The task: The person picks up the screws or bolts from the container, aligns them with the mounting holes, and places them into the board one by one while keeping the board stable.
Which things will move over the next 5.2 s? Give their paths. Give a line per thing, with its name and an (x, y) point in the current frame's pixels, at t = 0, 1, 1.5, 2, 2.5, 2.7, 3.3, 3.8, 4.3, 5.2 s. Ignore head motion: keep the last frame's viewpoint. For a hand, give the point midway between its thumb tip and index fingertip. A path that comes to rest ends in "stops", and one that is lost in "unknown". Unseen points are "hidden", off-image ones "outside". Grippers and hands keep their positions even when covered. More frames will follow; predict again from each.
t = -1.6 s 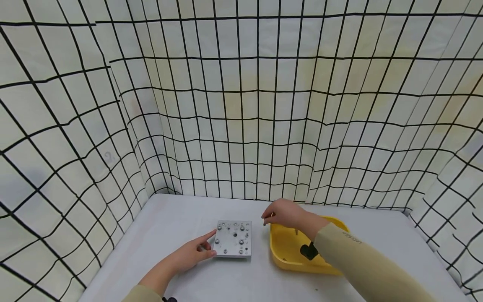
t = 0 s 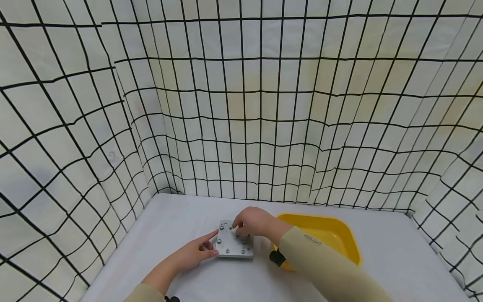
small metal screw: (299, 232) (299, 232) (299, 232) (299, 232) (301, 230) (302, 230) (306, 228) (300, 230) (277, 223) (232, 225)
right hand: (226, 231) (284, 223) (289, 229) (289, 231) (293, 232) (293, 232) (295, 235) (290, 231) (268, 222) (224, 224)

